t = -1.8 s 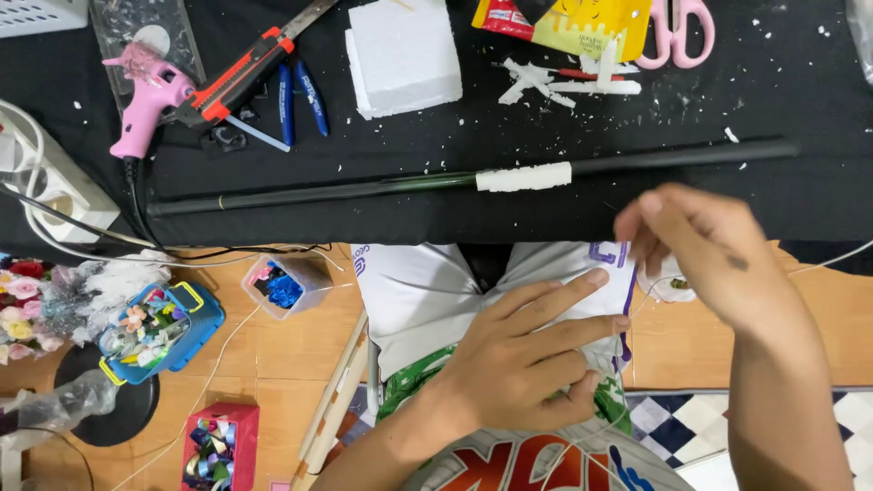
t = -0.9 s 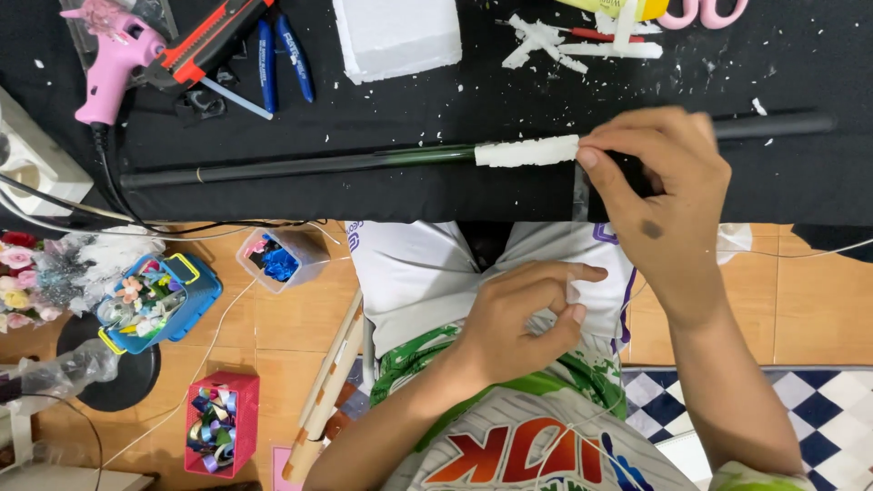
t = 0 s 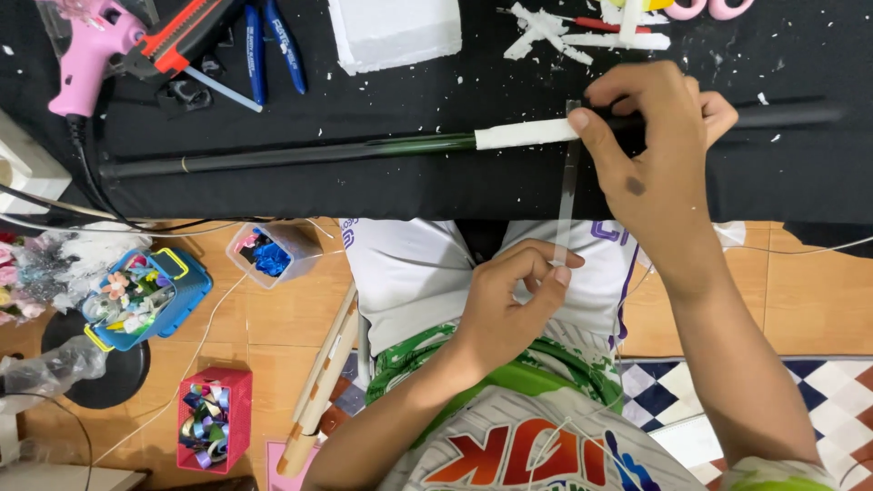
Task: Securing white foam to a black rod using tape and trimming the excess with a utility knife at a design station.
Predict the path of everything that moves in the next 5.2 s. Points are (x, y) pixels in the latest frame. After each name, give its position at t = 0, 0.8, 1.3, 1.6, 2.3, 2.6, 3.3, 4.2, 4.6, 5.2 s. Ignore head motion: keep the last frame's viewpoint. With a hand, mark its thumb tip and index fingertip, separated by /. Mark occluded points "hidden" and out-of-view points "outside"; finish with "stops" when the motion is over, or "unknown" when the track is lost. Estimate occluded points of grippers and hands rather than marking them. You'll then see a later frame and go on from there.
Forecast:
black rod with white foam piece: (458, 142) (450, 153) (433, 222) (414, 183) (414, 146) (419, 118) (431, 106) (427, 117) (489, 112) (659, 160)
strip of clear tape: (567, 191) (557, 224) (555, 286) (562, 307) (575, 349) (557, 341) (541, 339) (580, 375) (569, 372) (589, 420)
left hand: (562, 271)/(548, 300) (551, 297)/(533, 328) (558, 348)/(530, 371) (547, 379)/(522, 407) (565, 456)/(524, 451) (533, 422)/(496, 456) (487, 415)/(439, 439) (537, 459)/outside (493, 450)/(435, 489) (493, 483)/(412, 479)
right hand: (573, 108)/(588, 105) (589, 155)/(573, 118) (610, 235)/(566, 196) (586, 271)/(573, 205) (584, 285)/(586, 215) (581, 276)/(583, 207) (574, 292)/(580, 215) (551, 292)/(556, 221) (596, 322)/(577, 243) (669, 411)/(626, 417)

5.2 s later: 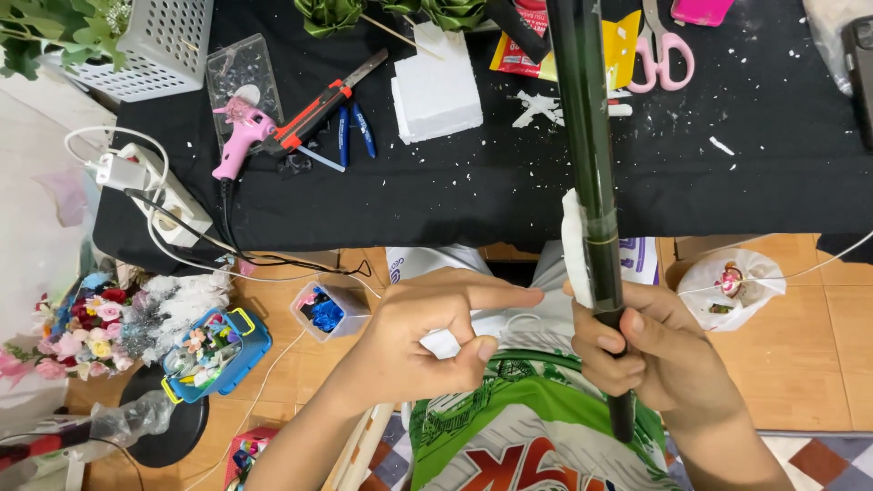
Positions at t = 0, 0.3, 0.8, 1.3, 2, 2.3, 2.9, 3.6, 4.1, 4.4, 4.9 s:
black rod with white foam piece: (589, 150) (591, 150) (582, 151) (604, 168) (599, 148) (592, 144) (569, 158) (519, 155) (445, 121) (471, 116) (461, 136)
strip of clear tape: (557, 295) (565, 299) (573, 310) hidden hidden hidden (536, 319) hidden hidden hidden hidden
left hand: (498, 336)/(447, 345) (503, 334)/(451, 341) (497, 340)/(443, 341) (508, 319)/(461, 311) (476, 317)/(447, 319) (484, 309)/(445, 311) (524, 301)/(497, 309) (513, 293)/(489, 301) (490, 236)/(471, 259) (494, 232)/(478, 257) (513, 271)/(484, 276)
right hand: (627, 316)/(609, 344) (636, 320)/(589, 330) (630, 319)/(570, 300) (627, 320)/(614, 379) (598, 294)/(551, 277) (610, 313)/(543, 251) (644, 343)/(539, 275) (507, 340)/(486, 212) (516, 252)/(509, 224) (527, 237)/(512, 173) (536, 262)/(479, 225)

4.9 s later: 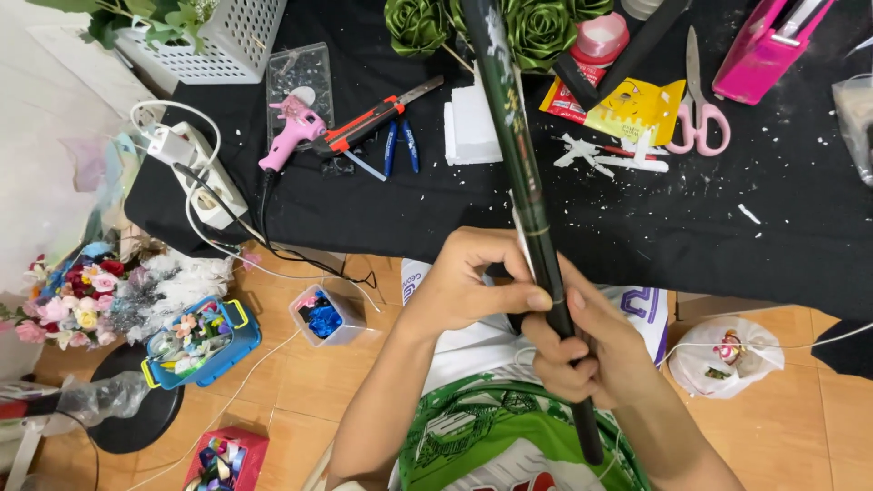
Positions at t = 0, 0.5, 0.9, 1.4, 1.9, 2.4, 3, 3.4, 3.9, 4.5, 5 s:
black rod with white foam piece: (522, 166) (533, 174) (521, 169) (436, 298) (445, 276) (447, 262) (417, 288) (417, 292) (394, 224) (578, 224) (617, 249)
left hand: (557, 299)/(527, 299) (552, 292)/(546, 248) (557, 264)/(548, 193) (535, 337)/(531, 293) (523, 294)/(531, 267) (542, 299)/(537, 268) (537, 331)/(533, 304) (560, 355)/(583, 302) (494, 292)/(470, 189) (536, 305)/(526, 233) (533, 264)/(570, 272)
right hand: (573, 295)/(521, 251) (569, 286)/(545, 299) (564, 290)/(586, 226) (590, 318)/(600, 290) (581, 313)/(592, 290) (551, 306)/(579, 278) (572, 330)/(603, 320) (574, 329)/(609, 316) (538, 324)/(542, 288) (693, 292)/(686, 290) (597, 284)/(594, 251)

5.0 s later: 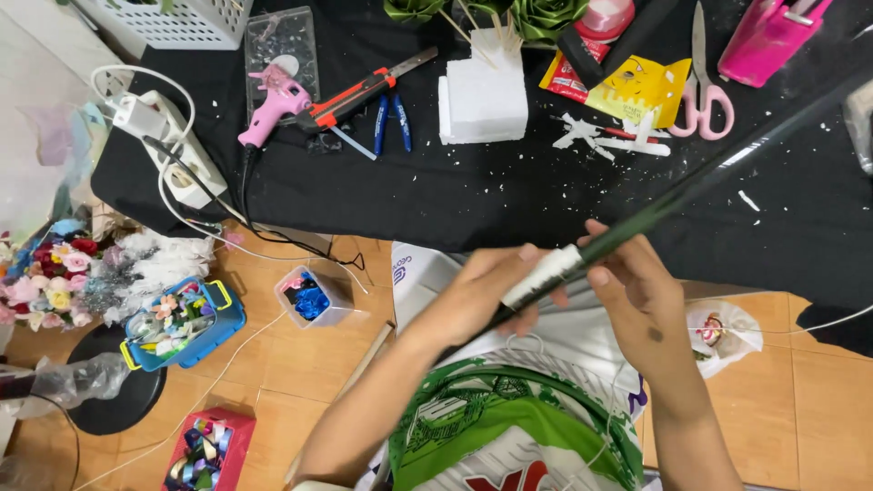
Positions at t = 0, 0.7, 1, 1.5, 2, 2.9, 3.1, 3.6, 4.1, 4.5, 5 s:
black rod with white foam piece: (621, 233) (655, 233) (674, 231) (640, 227) (633, 233) (642, 283) (644, 272) (631, 257) (654, 205) (659, 237) (666, 221)
left hand: (534, 247)/(571, 256) (578, 332)/(586, 274) (591, 333)/(593, 276) (590, 310)/(610, 277) (582, 321)/(589, 318) (586, 352)/(585, 297) (585, 352)/(584, 300) (577, 329)/(575, 283) (581, 238)/(572, 196) (602, 233)/(602, 195) (614, 217)/(622, 175)
right hand: (599, 268)/(596, 235) (640, 263)/(616, 237) (659, 270)/(632, 232) (595, 301)/(596, 213) (589, 299)/(591, 227) (585, 345)/(608, 328) (583, 340)/(604, 323) (581, 318)/(610, 296) (705, 248)/(726, 234) (702, 237)/(697, 224) (710, 219)/(708, 199)

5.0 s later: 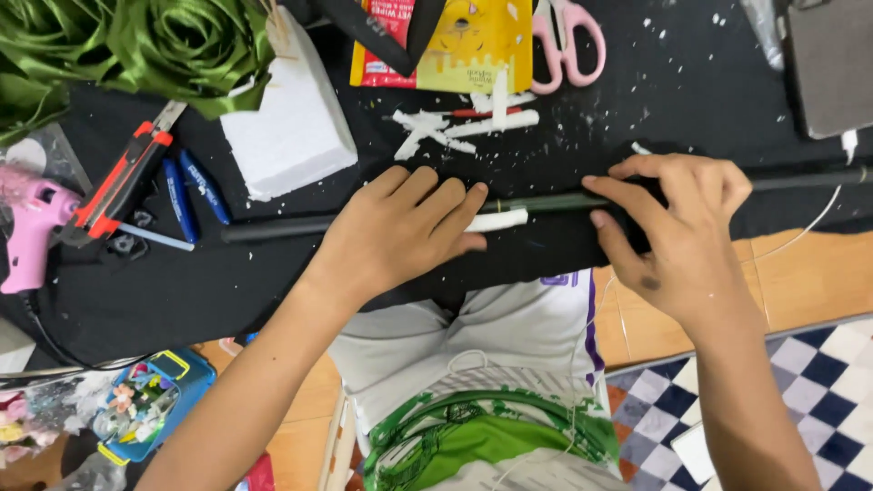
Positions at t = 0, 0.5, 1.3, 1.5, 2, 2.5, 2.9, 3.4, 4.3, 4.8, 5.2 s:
strip of clear tape: hidden hidden outside (634, 24) (599, 88) (586, 102) (591, 110) (518, 253) (537, 333) (555, 358) (522, 310)
left hand: (488, 239)/(478, 189) outside (653, 1)/(631, 65) (624, 95)/(579, 150) (573, 203)/(525, 238) (561, 202)/(538, 228) (570, 249)/(553, 266) (529, 383)/(506, 405) (535, 446)/(525, 458) outside (506, 430)/(499, 449)
right hand: (600, 203)/(591, 181) outside outside outside outside outside outside (521, 151)/(542, 43) (534, 247)/(537, 224) (549, 225)/(551, 235) (538, 188)/(542, 197)

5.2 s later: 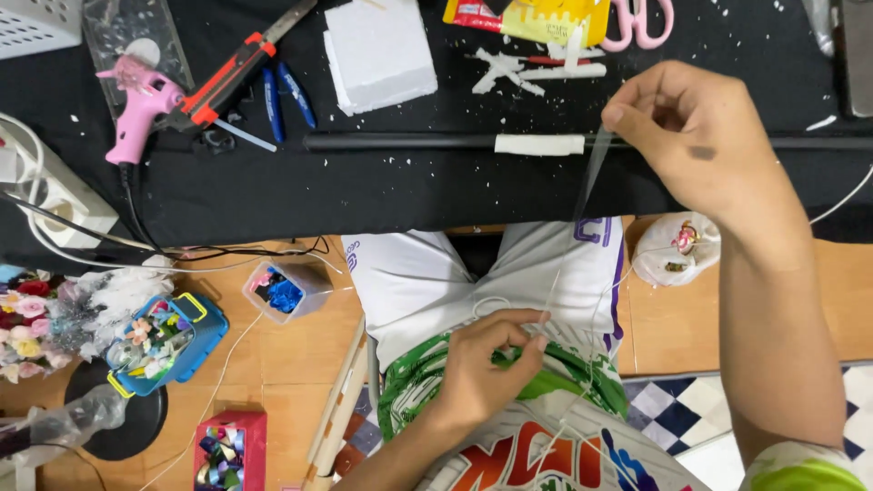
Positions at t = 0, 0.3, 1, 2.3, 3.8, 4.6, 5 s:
black rod with white foam piece: (614, 140) (614, 140) (614, 140) (613, 145) (647, 282) (603, 235) (577, 240)
strip of clear tape: (576, 225) (582, 227) (549, 240) (546, 246) (556, 335) (583, 376) outside
left hand: (541, 343)/(532, 361) (541, 340)/(528, 360) (539, 331)/(532, 348) (534, 345)/(521, 368) (434, 471)/(385, 474) outside outside
right hand: (610, 108)/(610, 120) (641, 130)/(619, 111) (561, 123)/(560, 89) (604, 155)/(567, 134) (646, 273)/(602, 240) (581, 219)/(574, 191) (550, 227)/(552, 195)

